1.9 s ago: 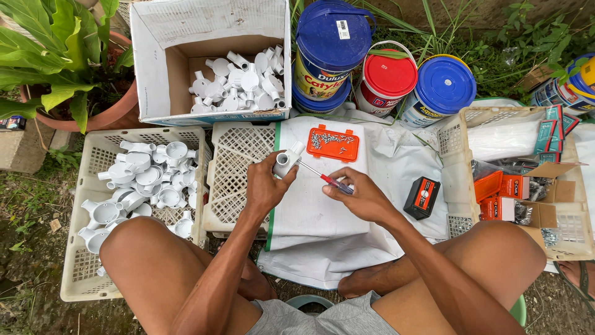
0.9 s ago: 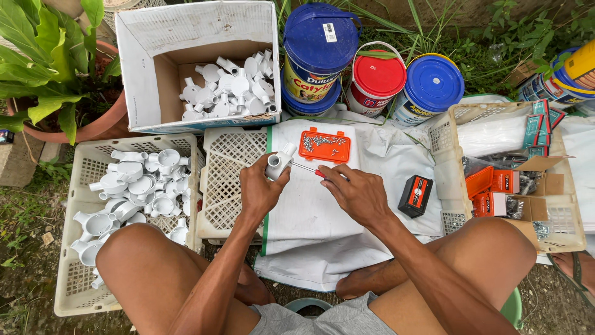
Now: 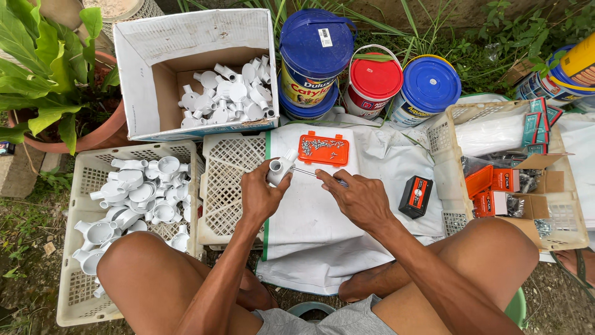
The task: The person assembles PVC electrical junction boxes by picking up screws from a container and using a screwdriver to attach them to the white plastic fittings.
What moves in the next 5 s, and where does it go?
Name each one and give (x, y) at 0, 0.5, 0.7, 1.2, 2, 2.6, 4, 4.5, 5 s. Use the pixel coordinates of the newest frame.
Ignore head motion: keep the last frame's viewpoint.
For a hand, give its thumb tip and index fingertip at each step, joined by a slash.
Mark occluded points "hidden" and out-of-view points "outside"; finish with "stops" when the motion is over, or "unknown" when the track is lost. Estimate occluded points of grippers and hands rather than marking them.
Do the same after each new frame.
screwdriver with red and blue handle: (321, 176) (320, 182) (317, 178) (317, 190) (316, 186) (317, 189) (314, 194) (313, 192) (317, 181)
white PVC junction box: (281, 167) (281, 167) (278, 166) (279, 170) (279, 170) (276, 170) (224, 87) hidden hidden
left hand: (290, 178)/(280, 162) (289, 175)/(279, 159) (287, 175)/(276, 160) (286, 180)/(278, 164) (286, 179)/(278, 164) (285, 179)/(275, 163) (231, 102)/(225, 93) (216, 100)/(219, 110) (144, 181)/(143, 179)
right hand: (326, 184)/(317, 174) (325, 182)/(318, 179) (319, 185)/(313, 176) (318, 184)/(310, 189) (318, 188)/(311, 181) (318, 185)/(308, 186) (319, 204)/(313, 189) (314, 203)/(313, 182) (312, 200)/(315, 179)

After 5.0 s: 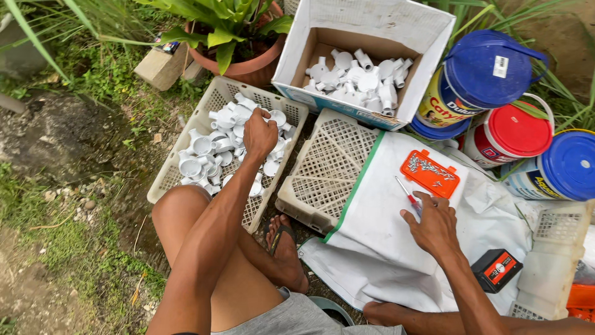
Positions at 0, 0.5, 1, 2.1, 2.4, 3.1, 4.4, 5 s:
white PVC junction box: (237, 182) (237, 182) (237, 182) (237, 182) (237, 182) (244, 181) (478, 182) (530, 168)
left hand: (269, 122)/(268, 120) (237, 174)/(236, 169) (234, 187)/(235, 174) (237, 198)/(230, 174) (247, 190)/(240, 168) (250, 194)/(257, 172) (426, 204)/(436, 170) (453, 199)/(455, 165)
right hand: (405, 214)/(416, 196) (372, 229)/(374, 234) (356, 233)/(367, 242) (359, 225)/(376, 234) (359, 226)/(378, 235) (361, 227)/(377, 237) (451, 193)/(443, 185) (467, 193)/(458, 179)

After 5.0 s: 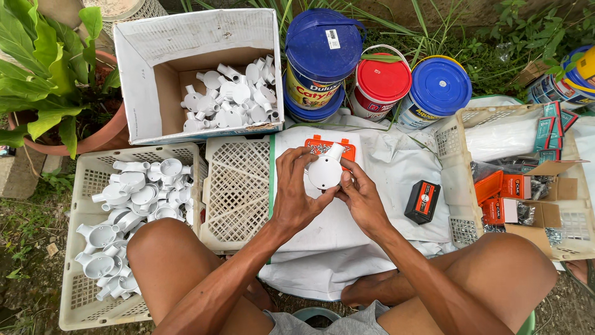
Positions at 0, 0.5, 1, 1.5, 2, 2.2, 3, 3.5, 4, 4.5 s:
white PVC junction box: (324, 171) (324, 172) (322, 173) (326, 174) (325, 172) (326, 172) (328, 176) (330, 177) (322, 177) (292, 169)
left hand: (334, 187)/(318, 158) (338, 187)/(314, 162) (338, 189)/(312, 164) (341, 189)/(315, 164) (341, 189)/(316, 164) (340, 189)/(316, 162) (342, 192)/(321, 167) (343, 193)/(323, 166) (324, 186)/(318, 172) (295, 174)/(285, 161)
right hand: (346, 172)/(338, 160) (352, 171)/(342, 160) (347, 172)/(335, 161) (349, 172)/(337, 162) (348, 171)/(336, 162) (349, 172)/(337, 164) (335, 175)/(335, 171) (336, 175)/(334, 171) (326, 175)/(324, 174) (344, 164)/(339, 161)

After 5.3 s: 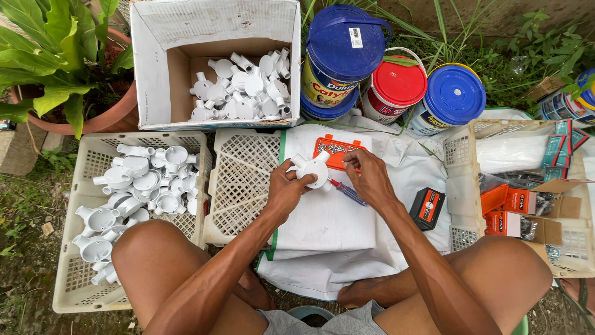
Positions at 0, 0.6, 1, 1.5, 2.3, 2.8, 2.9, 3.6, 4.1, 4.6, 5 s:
screwdriver with red and blue handle: (338, 185) hidden hidden hidden hidden hidden hidden hidden (341, 186) (356, 181) (352, 185)
white PVC junction box: (312, 170) (321, 166) (318, 167) (318, 167) (318, 167) (318, 167) (318, 167) (319, 166) (312, 165) (301, 152) (303, 154)
left hand: (317, 176)/(308, 162) (328, 173)/(315, 162) (328, 176)/(314, 165) (327, 175)/(314, 165) (328, 174)/(314, 163) (326, 175)/(313, 164) (326, 175)/(313, 164) (326, 175)/(313, 163) (320, 170)/(306, 162) (307, 156)/(295, 150) (309, 157)/(297, 152)
right hand: (347, 165)/(345, 160) (335, 185)/(330, 183) (335, 186)/(330, 185) (332, 188)/(329, 181) (329, 188)/(327, 180) (330, 187)/(328, 181) (330, 188)/(328, 182) (330, 184)/(334, 180) (348, 196)/(347, 185) (363, 184)/(364, 186) (357, 187)/(357, 187)

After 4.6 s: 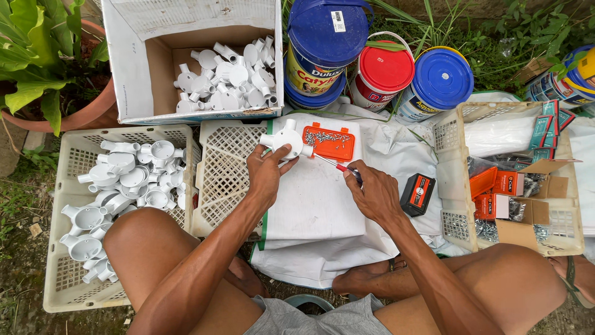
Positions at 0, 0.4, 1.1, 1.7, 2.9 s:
screwdriver with red and blue handle: (342, 168) (337, 172) (332, 174) (325, 179) (323, 185)
white PVC junction box: (285, 141) (287, 143) (291, 146) (291, 152) (291, 154)
left hand: (291, 145)/(280, 140) (293, 146)/(282, 141) (298, 150)/(284, 141) (298, 161)/(285, 151) (299, 165)/(288, 151)
right hand: (349, 171)/(351, 173) (343, 174)/(343, 174) (338, 176)/(340, 177) (331, 185)/(333, 178) (327, 182)/(327, 198)

